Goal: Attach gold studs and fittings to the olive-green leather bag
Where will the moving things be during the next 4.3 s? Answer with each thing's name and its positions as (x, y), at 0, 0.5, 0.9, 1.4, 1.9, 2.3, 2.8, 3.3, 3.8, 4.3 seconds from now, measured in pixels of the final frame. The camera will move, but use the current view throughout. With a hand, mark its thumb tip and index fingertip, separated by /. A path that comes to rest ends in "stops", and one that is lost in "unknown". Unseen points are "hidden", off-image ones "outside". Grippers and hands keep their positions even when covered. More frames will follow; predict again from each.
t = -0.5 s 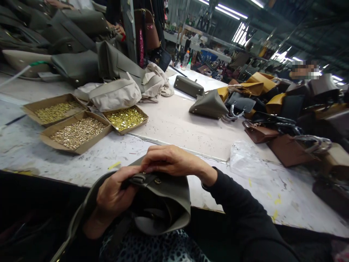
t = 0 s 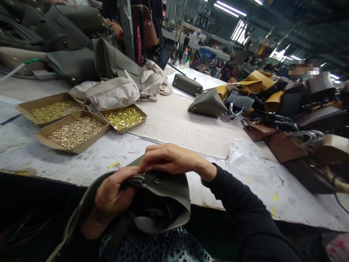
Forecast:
olive-green leather bag with buckle strap: (154, 201) (154, 201) (153, 201) (153, 200) (152, 199) (152, 199) (151, 199) (132, 169) (133, 170) (159, 158)
left hand: (136, 178)/(138, 172) (137, 178)/(139, 173) (135, 178)/(136, 171) (134, 178)/(134, 169) (135, 176)/(134, 168) (133, 176)/(133, 168) (133, 175)/(133, 166) (127, 152)/(121, 144) unknown
right hand: (144, 172)/(142, 175) (142, 176)/(144, 176) (146, 171)/(143, 176) (143, 172)/(141, 174) (144, 170)/(140, 173) (147, 169)/(141, 173) (134, 170)/(144, 170) (118, 223)/(131, 186) (147, 193)/(134, 183) (191, 150)/(184, 156)

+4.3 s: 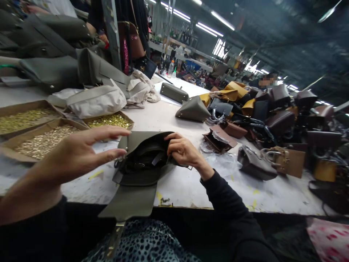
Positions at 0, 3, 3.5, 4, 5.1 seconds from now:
olive-green leather bag with buckle strap: (145, 162) (138, 172) (138, 172) (138, 172) (166, 182)
left hand: (125, 150)/(129, 137) (117, 158)/(112, 167) (114, 156)/(108, 164) (118, 137)/(121, 132) (162, 157)/(162, 158)

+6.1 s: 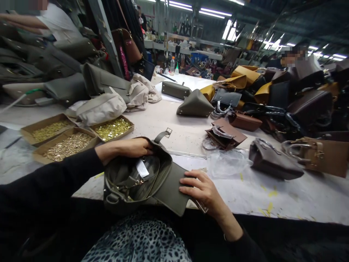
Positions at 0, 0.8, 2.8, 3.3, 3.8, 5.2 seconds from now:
olive-green leather bag with buckle strap: (139, 178) (124, 180) hidden hidden (112, 182) (122, 188)
left hand: (152, 153)/(156, 155) (127, 150)/(133, 150) unknown
right hand: (186, 192)/(180, 190) (158, 177)/(155, 182) (41, 132)/(48, 129) unknown

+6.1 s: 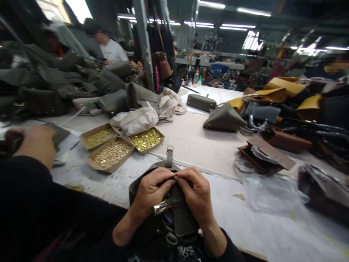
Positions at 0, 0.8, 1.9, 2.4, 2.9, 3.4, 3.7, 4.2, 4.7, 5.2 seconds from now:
olive-green leather bag with buckle strap: (166, 211) (160, 213) (160, 215) (164, 218) (164, 223) (163, 223) (162, 222) (162, 220) (162, 216) (162, 219)
left hand: (172, 179)/(176, 176) (153, 170)/(164, 162) (167, 171)/(174, 169) (168, 159)/(160, 164) (169, 162)/(161, 166) (169, 164)/(164, 168) (170, 164)/(165, 169) (170, 164)/(164, 169) (169, 164)/(163, 170) (164, 172)/(165, 169)
right hand: (177, 177)/(175, 178) (174, 187)/(166, 189) (172, 187)/(166, 191) (168, 167)/(166, 169) (169, 174)/(165, 175) (169, 173)/(165, 174) (170, 173)/(166, 174) (168, 171)/(170, 171) (167, 170)/(170, 167) (168, 168)/(167, 165)

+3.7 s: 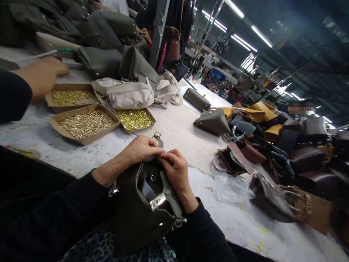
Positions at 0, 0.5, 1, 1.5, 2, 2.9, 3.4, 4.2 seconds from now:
olive-green leather bag with buckle strap: (146, 204) (146, 202) (146, 198) (145, 201) (145, 201) (150, 200) (152, 200) (132, 193)
left hand: (165, 151)/(157, 154) (165, 150)/(156, 154) (164, 150)/(154, 154) (156, 156)/(156, 154) (152, 155)/(153, 152) (153, 152)/(155, 148) (150, 157)/(156, 153) (144, 171)/(141, 171)
right hand: (161, 159)/(158, 159) (160, 157)/(162, 157) (158, 156)/(163, 154) (159, 154)/(160, 151) (157, 154)/(158, 149) (158, 153)/(159, 146) (156, 157)/(155, 151) (93, 128)/(94, 126)

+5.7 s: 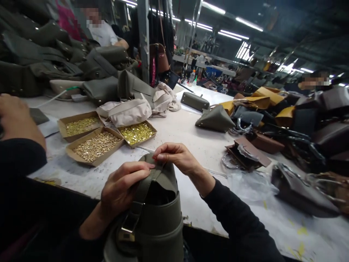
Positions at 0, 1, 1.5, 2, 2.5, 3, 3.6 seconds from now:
olive-green leather bag with buckle strap: (152, 217) (165, 223) (164, 226) (162, 223) (162, 224) (160, 226) (159, 227)
left hand: (145, 181)/(150, 175) (156, 186)/(157, 182) (156, 188)/(158, 185) (155, 187)/(156, 183) (156, 187)/(155, 183) (157, 186)/(154, 183) (156, 177)/(148, 175)
right hand: (157, 158)/(156, 156) (163, 176)/(160, 178) (155, 180)/(163, 182) (157, 180)/(162, 180) (155, 179)/(159, 180) (155, 179)/(160, 181) (152, 168)/(166, 175)

